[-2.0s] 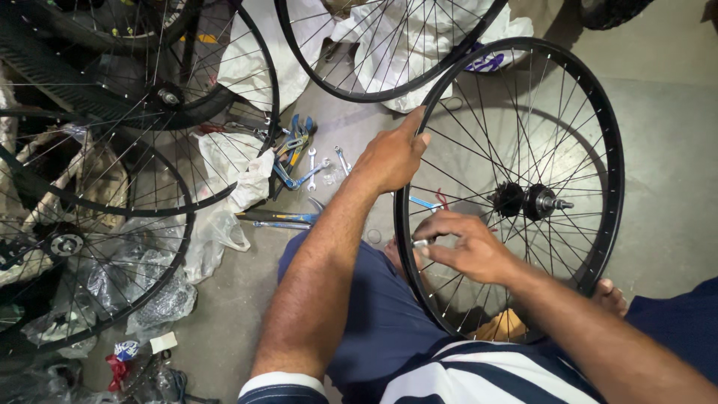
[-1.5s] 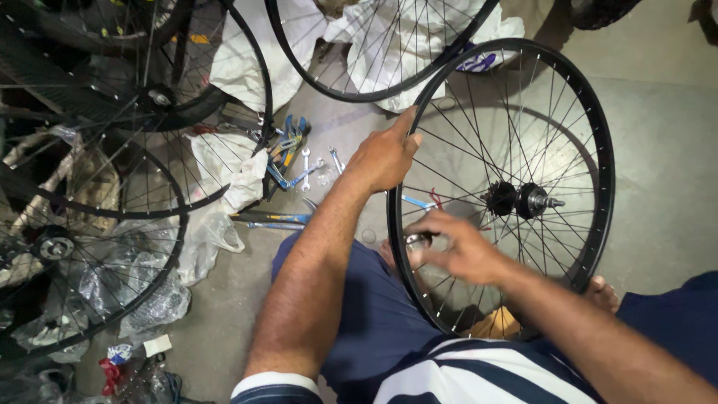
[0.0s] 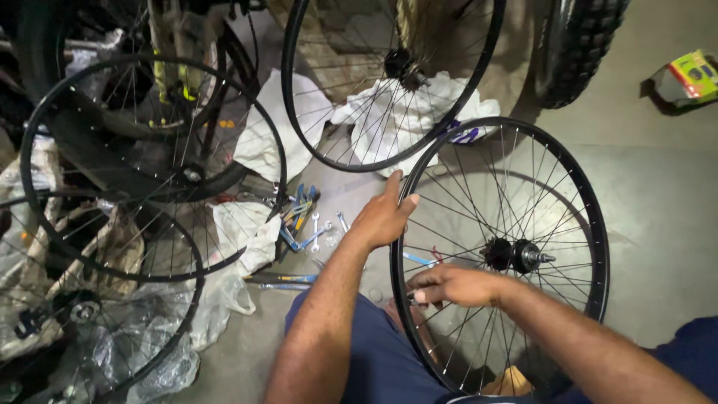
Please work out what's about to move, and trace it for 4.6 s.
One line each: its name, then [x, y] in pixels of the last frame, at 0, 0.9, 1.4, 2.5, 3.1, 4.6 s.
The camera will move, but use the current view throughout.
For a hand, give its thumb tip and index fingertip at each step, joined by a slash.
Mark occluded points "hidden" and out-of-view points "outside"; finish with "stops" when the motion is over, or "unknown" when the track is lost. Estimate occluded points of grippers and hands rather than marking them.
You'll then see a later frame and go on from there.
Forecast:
black spoked bicycle wheel: [507, 255] [501, 248] [500, 242] [503, 260] [491, 255] [489, 253]
small round metal spoke wrench: [416, 295] [437, 309] [437, 286] hidden [412, 315] [417, 313]
left hand: [417, 197]/[398, 166] [423, 188]/[416, 163] [417, 190]/[411, 165] [415, 203]/[409, 178] [413, 198]/[407, 173] [411, 200]/[404, 170]
right hand: [417, 298]/[406, 299] [444, 331]/[438, 314] [440, 296]/[434, 280] [418, 298]/[418, 299] [421, 327]/[424, 307] [413, 331]/[411, 308]

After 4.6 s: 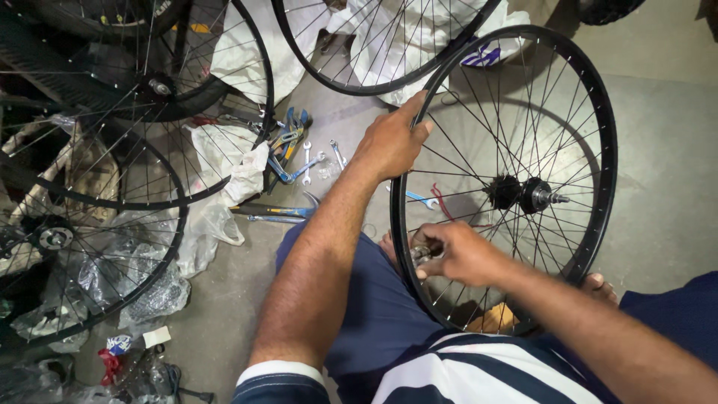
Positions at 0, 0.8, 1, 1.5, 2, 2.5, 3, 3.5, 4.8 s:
small round metal spoke wrench: [423, 254] [420, 251] [419, 259] [419, 259] [424, 257] [422, 258] [423, 260] [425, 262] [442, 240]
left hand: [428, 127]/[422, 91] [429, 122]/[424, 84] [431, 122]/[424, 86] [428, 128]/[421, 92] [428, 127]/[420, 91] [427, 127]/[419, 92] [431, 125]/[425, 88] [433, 119]/[430, 93] [428, 140]/[404, 116]
right hand: [417, 272]/[416, 249] [429, 270]/[421, 257] [421, 264]/[418, 250] [419, 265]/[420, 250] [423, 271]/[423, 251] [421, 268]/[414, 252] [423, 269]/[421, 263] [431, 276]/[430, 258] [443, 258]/[438, 242]

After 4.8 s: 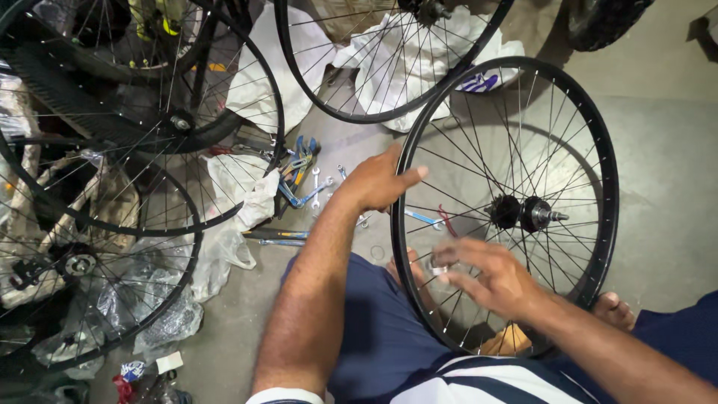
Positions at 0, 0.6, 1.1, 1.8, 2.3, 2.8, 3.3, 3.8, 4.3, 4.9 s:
small round metal spoke wrench: [440, 268] [420, 260] [422, 264] [422, 260] stops
left hand: [424, 173]/[401, 151] [429, 159]/[409, 149] [424, 164]/[406, 156] [424, 165]/[405, 154] [423, 160]/[410, 150] [420, 160]/[405, 151] [421, 157]/[404, 153] [422, 157]/[404, 155] [421, 161]/[406, 155] [422, 163]/[404, 150]
right hand: [441, 286]/[436, 270] [411, 270]/[417, 254] [420, 270]/[427, 257] [418, 273]/[416, 260] [418, 285]/[415, 269] [423, 272]/[412, 246] [423, 272]/[422, 256] [418, 268]/[417, 252] [423, 271]/[412, 253] [419, 264]/[410, 255]

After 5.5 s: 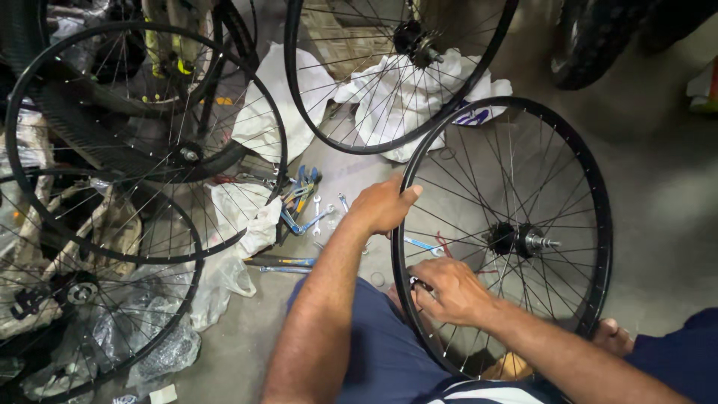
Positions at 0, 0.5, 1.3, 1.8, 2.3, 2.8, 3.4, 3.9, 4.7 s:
small round metal spoke wrench: [417, 283] [416, 315] [412, 288] [412, 288] [410, 297] [412, 288] [416, 281] [413, 287] [423, 302]
left hand: [416, 190]/[401, 187] [411, 183]/[397, 180] [410, 182]/[391, 196] [408, 182]/[393, 199] [411, 184]/[393, 196] [406, 177]/[391, 191] [406, 176]/[387, 188] [409, 178]/[393, 180] [398, 210]/[385, 213]
right hand: [418, 294]/[411, 275] [419, 322]/[418, 320] [410, 298]/[408, 281] [420, 303]/[413, 284] [413, 310]/[416, 293] [411, 313]/[403, 298] [409, 292]/[405, 287] [414, 294]/[406, 282] [422, 308]/[419, 297]

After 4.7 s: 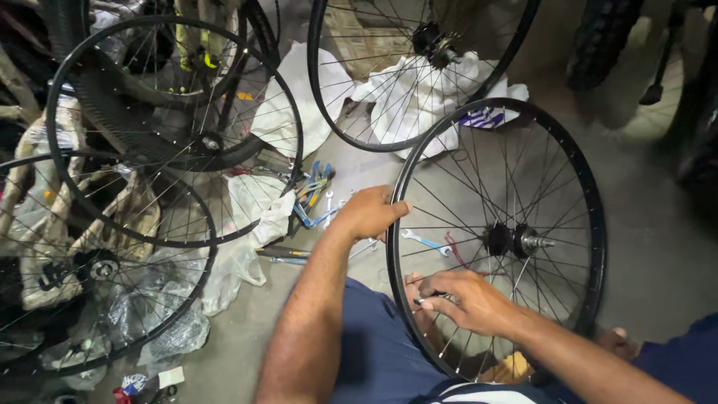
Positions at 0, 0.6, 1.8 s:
black spoked bicycle wheel: [505, 239] [497, 238] [525, 236]
small round metal spoke wrench: [426, 299] [407, 251] [428, 256]
left hand: [406, 207]/[394, 210] [407, 200]/[390, 205] [413, 177]/[413, 207]
right hand: [425, 303]/[422, 294] [409, 249]/[405, 250] [421, 273]/[424, 254]

